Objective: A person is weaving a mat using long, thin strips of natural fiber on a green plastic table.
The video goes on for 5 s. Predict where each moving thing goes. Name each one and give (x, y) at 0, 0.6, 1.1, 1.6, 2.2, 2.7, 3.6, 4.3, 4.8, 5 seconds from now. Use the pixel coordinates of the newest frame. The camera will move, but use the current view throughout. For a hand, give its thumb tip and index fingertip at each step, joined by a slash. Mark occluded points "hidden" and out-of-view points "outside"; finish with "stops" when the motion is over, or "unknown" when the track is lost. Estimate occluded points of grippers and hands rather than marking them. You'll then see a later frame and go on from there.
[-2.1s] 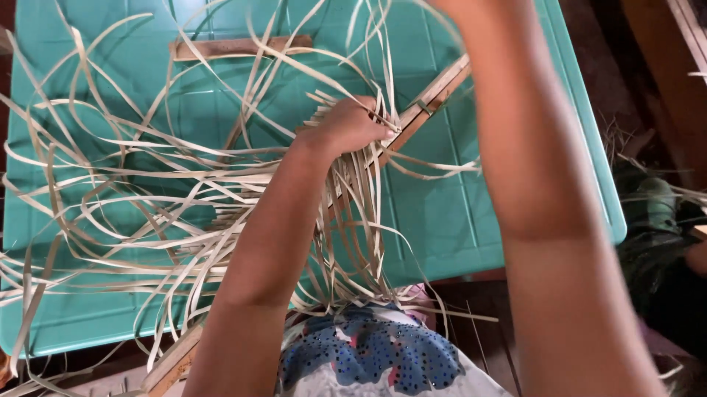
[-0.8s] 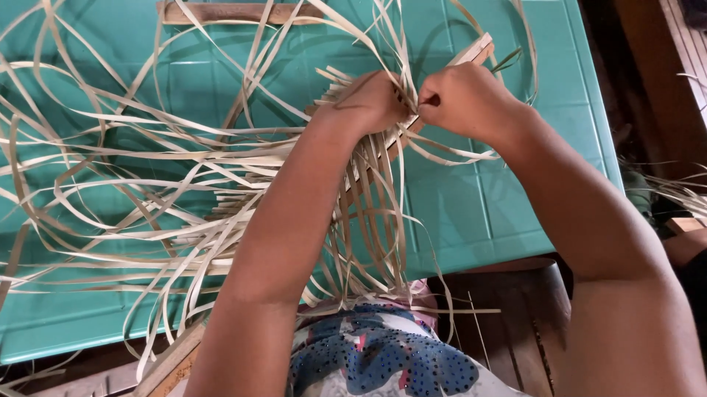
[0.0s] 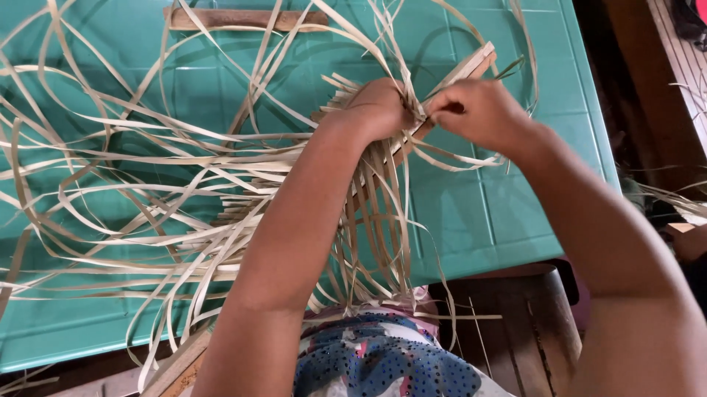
partly woven fiber mat with loose strips: (340, 167) (341, 168) (341, 168) (340, 166) (341, 167) (341, 166) (340, 164) (352, 160) stops
left hand: (411, 125)/(408, 120) (406, 122)/(410, 117) (420, 127)/(412, 120) (411, 122)/(407, 121) (412, 126)/(414, 119) (412, 123)/(414, 122) (475, 206)/(411, 172) (400, 121)/(403, 119) (404, 113)/(404, 122) (413, 112)/(413, 120)
right hand: (437, 112)/(432, 113) (431, 121)/(435, 110) (429, 120)/(423, 116) (433, 118)/(430, 115) (428, 120)/(429, 119) (431, 113)/(435, 104) (436, 116)/(430, 114) (453, 66)/(451, 68) (437, 124)/(441, 111) (434, 127)/(435, 112)

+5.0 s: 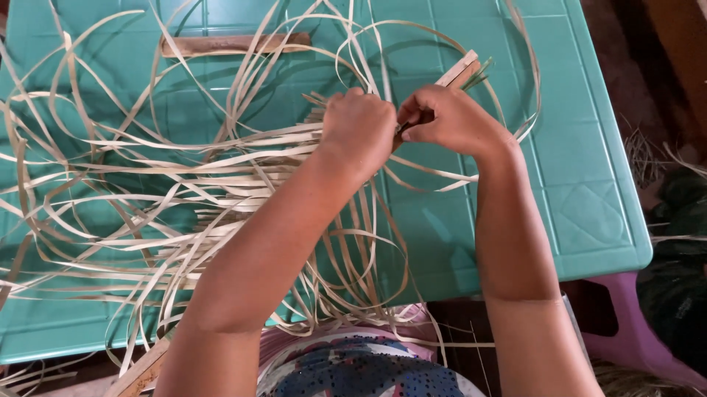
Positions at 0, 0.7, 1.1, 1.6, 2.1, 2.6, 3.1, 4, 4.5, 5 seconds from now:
long pale fiber strip: hidden hidden hidden hidden (419, 105) (492, 54) (520, 72) (528, 153) (548, 104) (504, 89)
left hand: (377, 127)/(381, 134) (395, 127)/(388, 124) (397, 124)/(389, 120) (388, 124)/(384, 122) (385, 122)/(384, 129) (376, 130)/(384, 130) (388, 132)/(391, 112) (392, 101)/(398, 86) (385, 131)/(352, 140) (388, 137)/(362, 138)
right hand: (402, 142)/(405, 126) (405, 131)/(408, 118) (399, 127)/(406, 107) (402, 115)/(412, 101) (420, 118)/(416, 109) (489, 53)/(502, 56) (414, 127)/(408, 110) (521, 67)/(534, 52) (440, 138)/(435, 154) (404, 146)/(408, 141)

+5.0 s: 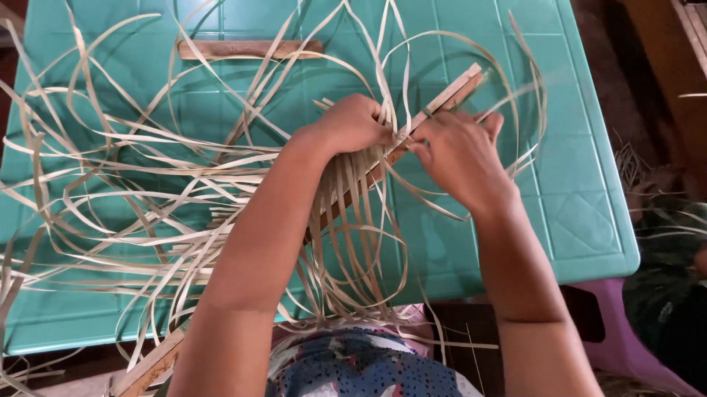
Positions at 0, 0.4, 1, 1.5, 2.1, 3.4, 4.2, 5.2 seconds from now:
long pale fiber strip: (508, 99) (407, 205) (404, 238) (418, 228) stops
left hand: (398, 140)/(373, 140) (393, 135)/(362, 130) (391, 135)/(370, 123) (405, 126)/(373, 137) (407, 135)/(378, 140) (391, 138)/(375, 123) (434, 106)/(404, 118) (386, 128)/(392, 124)
right hand: (413, 149)/(416, 145) (426, 221)/(417, 211) (494, 195)/(478, 184) (410, 146)/(406, 119) (411, 141)/(418, 142) unknown

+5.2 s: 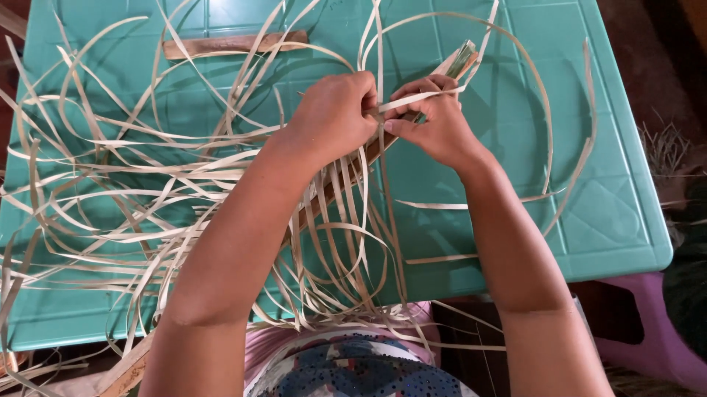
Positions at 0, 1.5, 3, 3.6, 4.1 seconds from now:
left hand: (362, 116)/(367, 112) (361, 113)/(369, 114) (389, 111)/(381, 109) (371, 109)/(361, 124) (382, 112)/(363, 117)

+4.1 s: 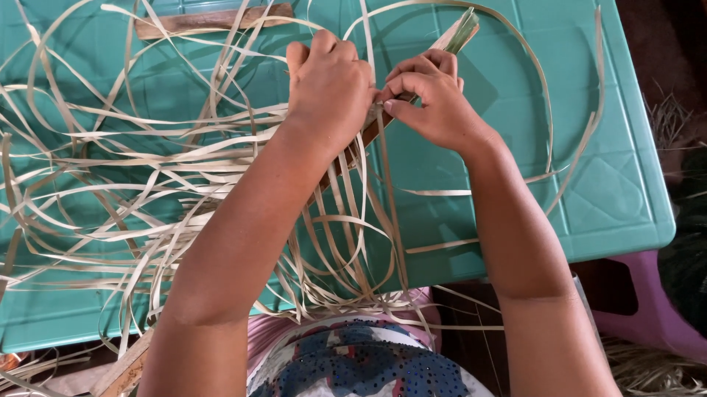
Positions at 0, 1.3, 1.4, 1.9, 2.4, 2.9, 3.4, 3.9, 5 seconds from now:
left hand: (375, 93)/(355, 99) (371, 94)/(366, 103) (369, 90)/(367, 100) (365, 109)/(353, 124) (365, 94)/(352, 116) (364, 99)/(359, 118) (366, 99)/(359, 107) (350, 107)/(360, 114) (399, 109)/(334, 107)

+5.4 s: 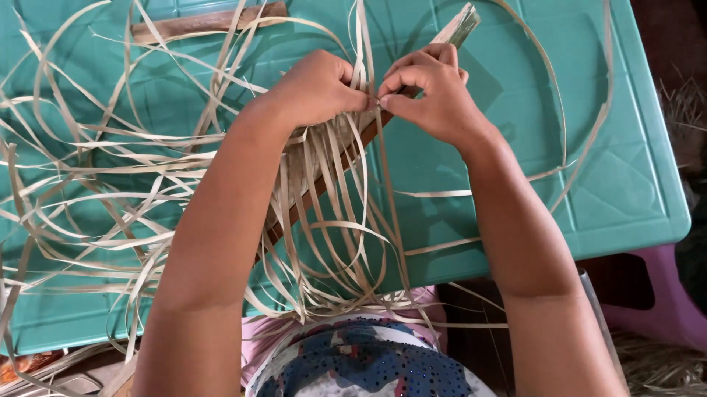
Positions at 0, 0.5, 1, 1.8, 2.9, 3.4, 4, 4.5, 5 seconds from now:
long pale fiber strip: (393, 206) (393, 206) (393, 206) (448, 183) (449, 197) (434, 193) (467, 12) outside outside
left hand: (371, 107)/(332, 95) (362, 103)/(327, 89) (365, 103)/(331, 90) (367, 104)/(342, 105) (366, 104)/(331, 92) (372, 102)/(335, 100) (359, 103)/(327, 91) (367, 108)/(331, 98) (358, 94)/(333, 97)
right hand: (385, 104)/(383, 102) (384, 100)/(382, 103) (380, 102)/(383, 101) (371, 82)/(381, 87) (379, 114)/(380, 119) (373, 92)/(380, 89) (487, 15)/(474, 6) (377, 114)/(383, 103) (379, 109)/(377, 107)

